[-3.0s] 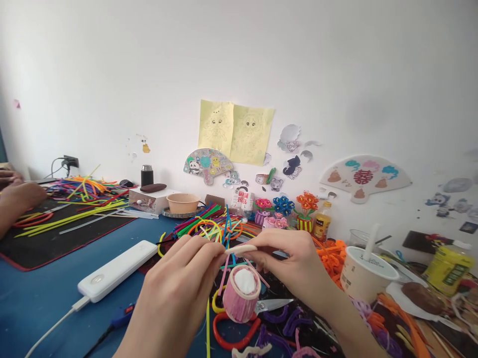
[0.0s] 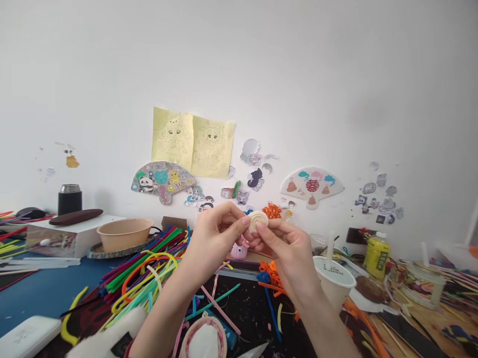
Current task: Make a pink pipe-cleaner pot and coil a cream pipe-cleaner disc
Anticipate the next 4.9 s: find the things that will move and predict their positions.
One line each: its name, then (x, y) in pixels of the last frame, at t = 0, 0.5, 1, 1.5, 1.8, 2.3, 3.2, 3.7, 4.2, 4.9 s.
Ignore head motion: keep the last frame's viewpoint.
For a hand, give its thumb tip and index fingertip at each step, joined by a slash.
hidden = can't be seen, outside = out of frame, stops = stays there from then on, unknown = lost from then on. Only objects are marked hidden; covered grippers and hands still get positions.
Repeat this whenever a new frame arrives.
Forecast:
cream coiled pipe-cleaner disc: (258, 222) (259, 221) (260, 221) (258, 222) (266, 223) (267, 224) (268, 223) (273, 223) stops
left hand: (255, 219)/(250, 231) (256, 217)/(252, 228) (257, 218)/(254, 228) (254, 221)/(251, 229) (264, 223)/(263, 235) (263, 225)/(263, 235) (264, 226)/(262, 238) (269, 225)/(269, 237) (270, 223)/(268, 232) (268, 224)/(266, 233)
right hand: (257, 224)/(254, 229) (259, 222)/(258, 229) (262, 221)/(262, 233) (258, 221)/(257, 234) (261, 219)/(257, 227) (262, 220)/(259, 227) (264, 220)/(260, 226) (268, 219)/(267, 230) (272, 217)/(268, 227) (271, 217)/(268, 231)

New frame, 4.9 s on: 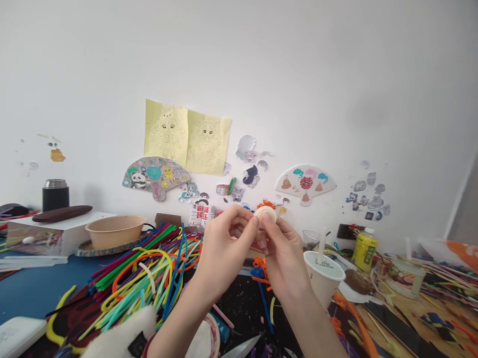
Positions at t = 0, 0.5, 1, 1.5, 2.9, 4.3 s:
cream coiled pipe-cleaner disc: (265, 217) (263, 217) (261, 217) (260, 231) (258, 253) (258, 253)
left hand: (262, 220)/(260, 229) (259, 218)/(255, 227) (257, 219)/(253, 228) (258, 230)/(252, 239) (255, 248)/(250, 259) (252, 251)/(248, 261)
right hand: (265, 213)/(262, 227) (272, 211)/(265, 232) (270, 210)/(268, 233) (260, 231)/(256, 234) (262, 244)/(260, 247) (262, 250)/(262, 252)

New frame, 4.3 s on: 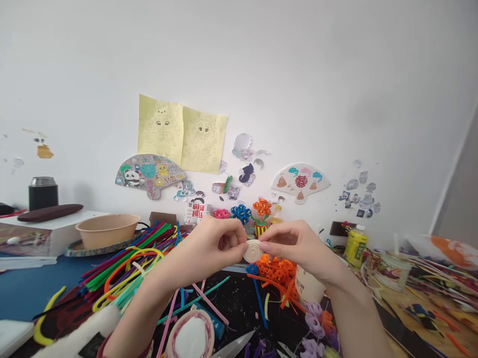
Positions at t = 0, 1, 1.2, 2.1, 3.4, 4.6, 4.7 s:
cream coiled pipe-cleaner disc: (252, 251) (254, 255) (252, 253) (254, 242) (252, 227) stops
left hand: (247, 248)/(242, 258) (248, 250)/(245, 260) (246, 250)/(242, 260) (252, 239)/(246, 247) (248, 217)/(252, 220) (245, 220)/(245, 219) (246, 221)/(245, 220)
right hand: (256, 247)/(257, 250) (248, 249)/(248, 253) (252, 248)/(251, 252) (254, 240)/(252, 242) (256, 225)/(251, 222) (262, 223)/(254, 218) (262, 223)/(254, 219)

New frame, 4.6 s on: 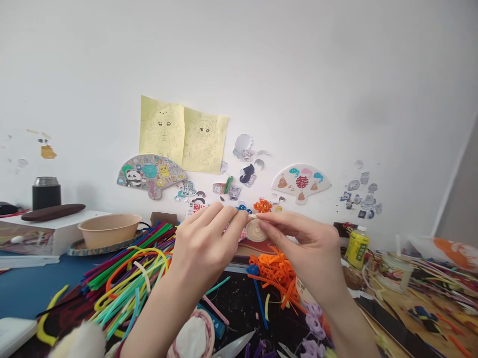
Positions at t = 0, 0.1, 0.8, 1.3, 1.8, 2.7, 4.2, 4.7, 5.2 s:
left hand: (245, 220)/(245, 220) (246, 221)/(245, 220) (252, 224)/(256, 215) (255, 228)/(261, 216) (254, 226)/(262, 220) (251, 218)/(252, 212) (252, 218)/(256, 212) (251, 223)/(250, 220) (253, 224)/(249, 224)
right hand: (263, 224)/(255, 218) (263, 224)/(255, 219) (262, 220)/(260, 222) (265, 220)/(263, 220) (266, 220)/(263, 222) (265, 217)/(265, 216) (257, 219)/(254, 215) (256, 226)/(252, 225) (258, 225)/(255, 228)

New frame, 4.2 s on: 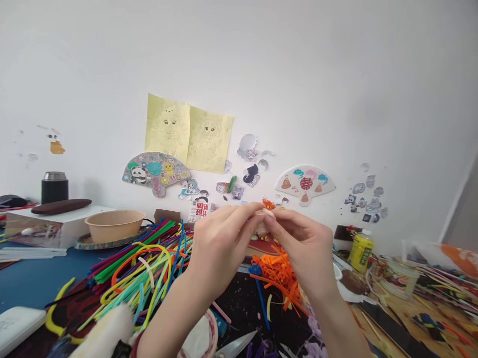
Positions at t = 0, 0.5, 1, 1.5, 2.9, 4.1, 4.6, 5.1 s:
left hand: (259, 217)/(263, 211) (259, 222)/(256, 219) (260, 223)/(255, 223) (256, 221)/(254, 219) (255, 215)/(254, 206) (265, 223)/(261, 222) (261, 221)/(258, 218) (260, 221)/(258, 217)
right hand: (264, 218)/(261, 214) (263, 225)/(258, 224) (265, 224)/(261, 227) (264, 225)/(260, 223) (275, 218)/(277, 209) (269, 223)/(268, 223) stops

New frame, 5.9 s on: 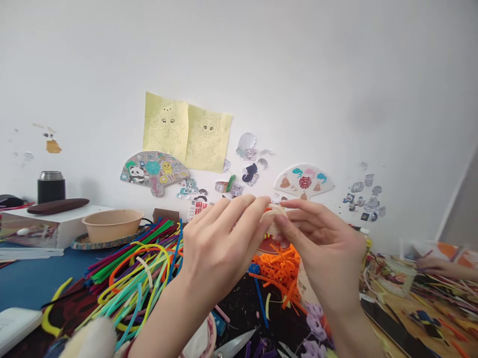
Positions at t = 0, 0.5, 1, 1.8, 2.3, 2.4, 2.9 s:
cream coiled pipe-cleaner disc: (275, 219) (272, 221) (273, 221) (271, 219) (272, 216) (270, 218) (218, 260)
left hand: (267, 220)/(267, 203) (280, 231)/(270, 207) (273, 225)/(269, 213) (266, 224)/(267, 209) (264, 226)/(269, 212) (264, 227)/(268, 211) (180, 286)/(184, 249)
right hand: (277, 218)/(281, 207) (276, 218)/(280, 204) (273, 221)/(275, 207) (268, 225)/(273, 213) (265, 222)/(263, 223) (266, 221)/(263, 225) (217, 259)/(214, 264)

